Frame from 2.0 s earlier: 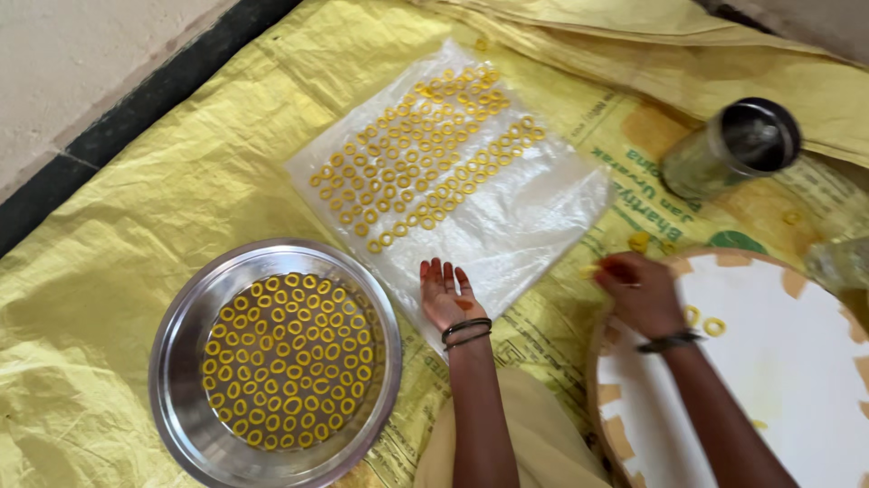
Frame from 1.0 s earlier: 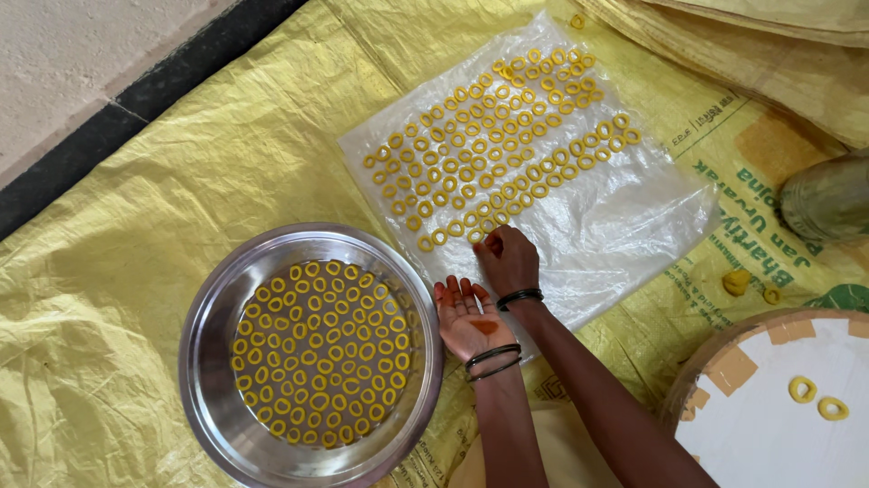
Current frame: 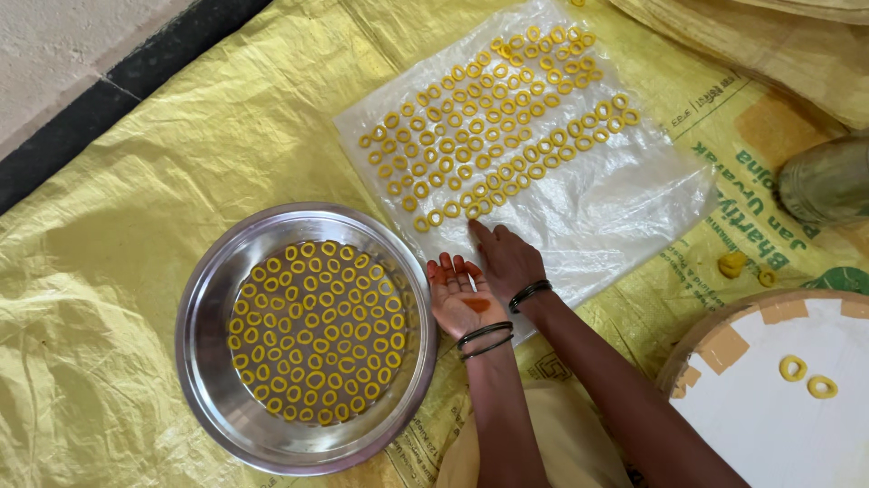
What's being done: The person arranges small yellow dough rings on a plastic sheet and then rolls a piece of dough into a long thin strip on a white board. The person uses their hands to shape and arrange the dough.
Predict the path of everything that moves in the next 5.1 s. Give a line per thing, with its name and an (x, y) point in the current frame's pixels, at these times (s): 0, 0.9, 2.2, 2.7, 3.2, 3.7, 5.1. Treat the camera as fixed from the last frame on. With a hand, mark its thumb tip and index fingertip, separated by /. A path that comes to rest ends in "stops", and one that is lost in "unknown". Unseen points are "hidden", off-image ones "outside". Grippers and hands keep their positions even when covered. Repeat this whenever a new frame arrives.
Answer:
small yellow dough ring: (792, 367) (792, 367) hidden (740, 346) (463, 247) (455, 231) (456, 228)
small yellow dough ring: (821, 386) (821, 386) (821, 386) (821, 386) (821, 386) (821, 386) (751, 353)
left hand: (433, 274)/(433, 259) (441, 274)/(438, 260) (457, 257)/(459, 244) (442, 264)/(442, 253) (422, 280)/(420, 268) (429, 280)/(427, 269) (423, 268)/(425, 256)
right hand: (481, 246)/(473, 221) (487, 243)/(488, 207) (795, 349)/(800, 328) (743, 346)/(747, 336) (466, 242)/(470, 232) (473, 255)/(462, 238) (763, 357)/(767, 345)

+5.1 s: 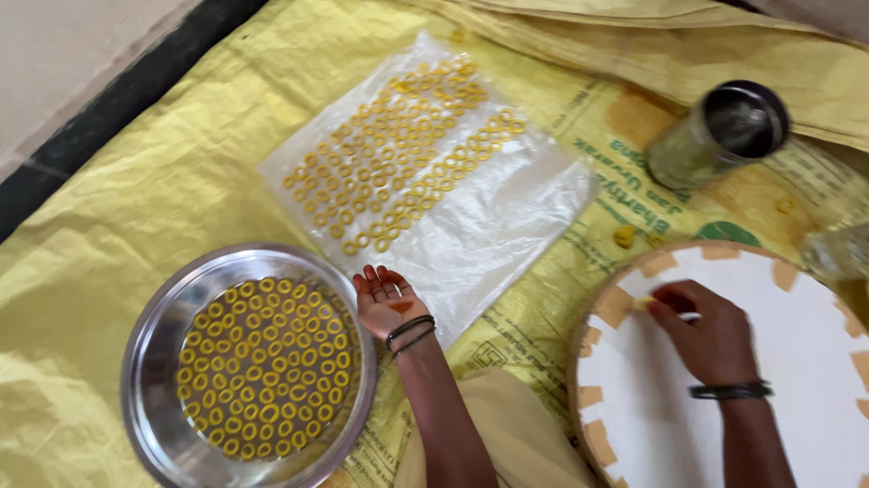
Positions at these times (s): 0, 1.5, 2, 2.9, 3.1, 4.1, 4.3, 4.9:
small yellow dough ring: (644, 304) (370, 251) (371, 253) hidden hidden hidden hidden hidden
left hand: (359, 283)/(360, 272) (351, 301)/(351, 288) (360, 295)/(357, 282) (465, 269)/(446, 255) (522, 311)/(511, 291) outside outside outside
right hand: (654, 305)/(657, 294) (378, 263)/(378, 257) (390, 261)/(395, 251) outside outside/(852, 433) outside outside outside

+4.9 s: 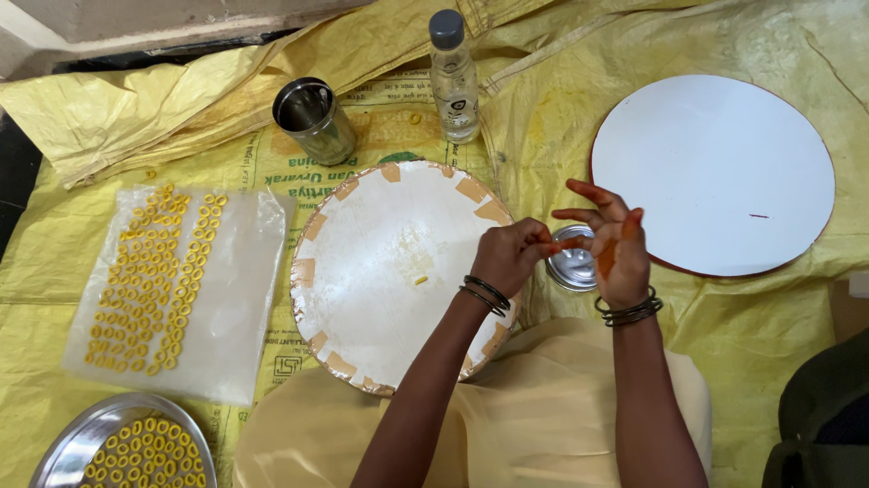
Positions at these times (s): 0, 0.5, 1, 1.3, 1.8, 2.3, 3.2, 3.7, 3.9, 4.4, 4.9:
left hand: (553, 248)/(542, 245) (556, 227)/(552, 206) (554, 254)/(548, 244) (555, 246)/(547, 225) (543, 221)/(542, 203) (543, 235)/(534, 223) (350, 290)/(285, 289) (425, 281)/(419, 269) (421, 274)/(419, 272) (480, 246)/(478, 242) (398, 270)/(370, 253)
right hand: (641, 211)/(580, 187) (670, 198)/(593, 178) (668, 199)/(583, 191) (664, 196)/(577, 177) (659, 191)/(576, 174) (656, 188)/(570, 174) (482, 237)/(495, 240) (486, 235)/(489, 231) (488, 234)/(482, 238) (494, 249)/(489, 242) (540, 215)/(540, 215)

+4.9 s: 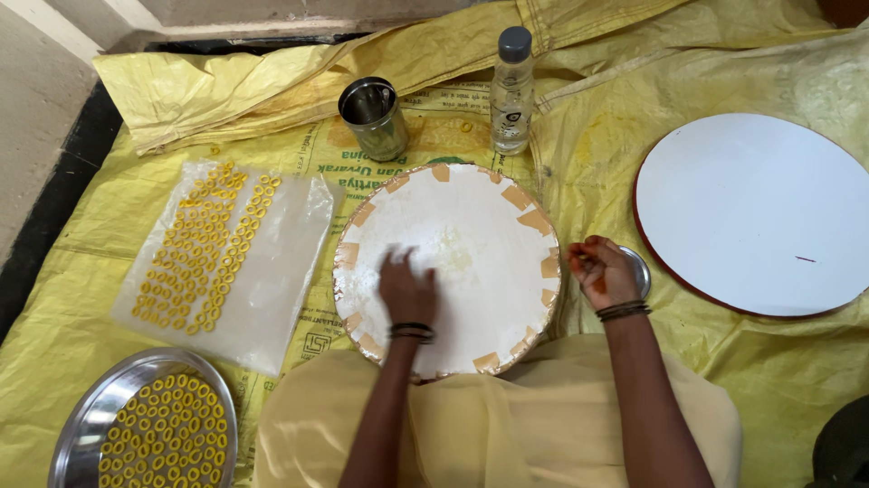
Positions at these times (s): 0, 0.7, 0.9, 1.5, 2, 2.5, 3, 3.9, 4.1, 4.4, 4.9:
round white board with taped rim: (447, 271) (443, 275) (446, 272) (542, 241) (539, 237) (669, 228) (738, 225) (747, 212) (749, 209) (751, 214) (630, 215)
yellow dough roll: hidden hidden hidden hidden hidden hidden hidden (523, 181) (568, 186) (550, 200) (455, 259)
left hand: (434, 268)/(409, 249) (359, 268)/(341, 272) (352, 270)/(312, 270) (430, 208)/(419, 205) (426, 188)/(416, 186) (574, 150)/(544, 131) (614, 182)/(601, 155) (557, 185)/(550, 189) (610, 184)/(597, 193) (593, 205)/(575, 209) (501, 252)/(484, 252)
right hand: (581, 233)/(581, 232) (529, 238)/(525, 245) (549, 240)/(543, 244) (688, 261)/(669, 257) (689, 257)/(671, 253) (802, 299)/(794, 261) (807, 306)/(826, 283) (760, 280)/(769, 289) (754, 282)/(768, 292) (766, 292)/(779, 296) (689, 298)/(700, 273)

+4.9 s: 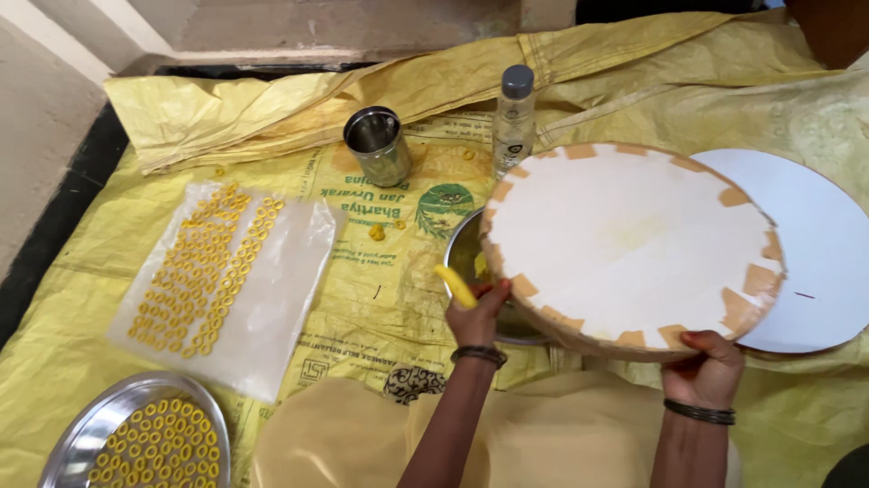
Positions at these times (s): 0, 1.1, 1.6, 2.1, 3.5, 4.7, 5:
round white board with taped rim: (633, 248) (535, 260) (501, 272) (450, 294) (466, 291) stops
yellow dough roll: (458, 287) (422, 303) (408, 341) (296, 349) (455, 278) (455, 263) (459, 281)
left hand: (504, 282)/(487, 281) (440, 295)/(441, 292) (414, 310)/(414, 310) (305, 328)/(318, 333) (515, 244)/(482, 208) (518, 215)/(481, 181) (520, 262)/(496, 224)
right hand: (692, 333)/(703, 307) (577, 319)/(584, 308) (546, 334)/(547, 325) (516, 327)/(515, 323) (542, 283)/(534, 266) (539, 277)/(532, 264) (532, 281)/(526, 265)

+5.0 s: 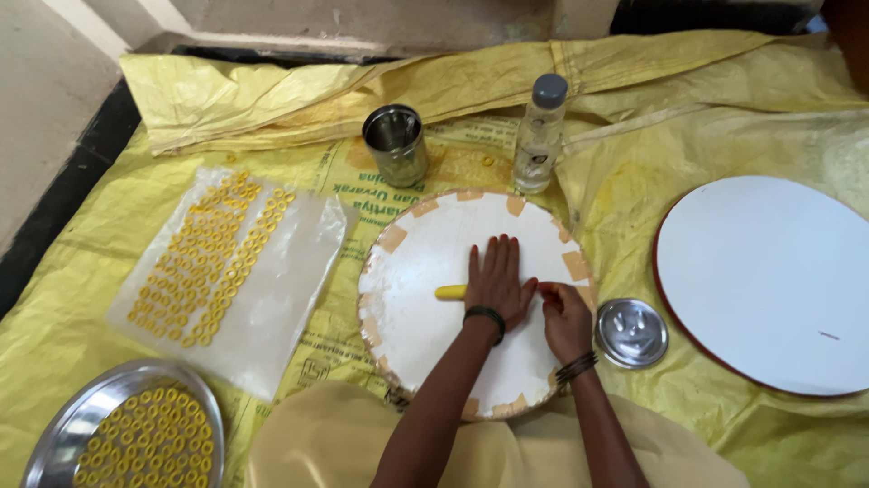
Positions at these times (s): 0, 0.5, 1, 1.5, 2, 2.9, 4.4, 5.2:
yellow dough roll: (470, 291) (476, 318) (475, 269) (475, 331) (476, 263) (468, 275) (456, 315) (454, 301)
left hand: (535, 277)/(512, 236) (512, 327)/(491, 279) (507, 221)/(467, 182) (506, 361)/(492, 310) (500, 218)/(462, 174) (480, 241)/(450, 201) (482, 331)/(460, 276) (523, 305)/(515, 255)
right hand: (545, 298)/(540, 281) (542, 300)/(538, 283) (542, 307)/(537, 291) (536, 307)/(532, 292) (535, 311)/(533, 294) (533, 314)/(528, 299) stops

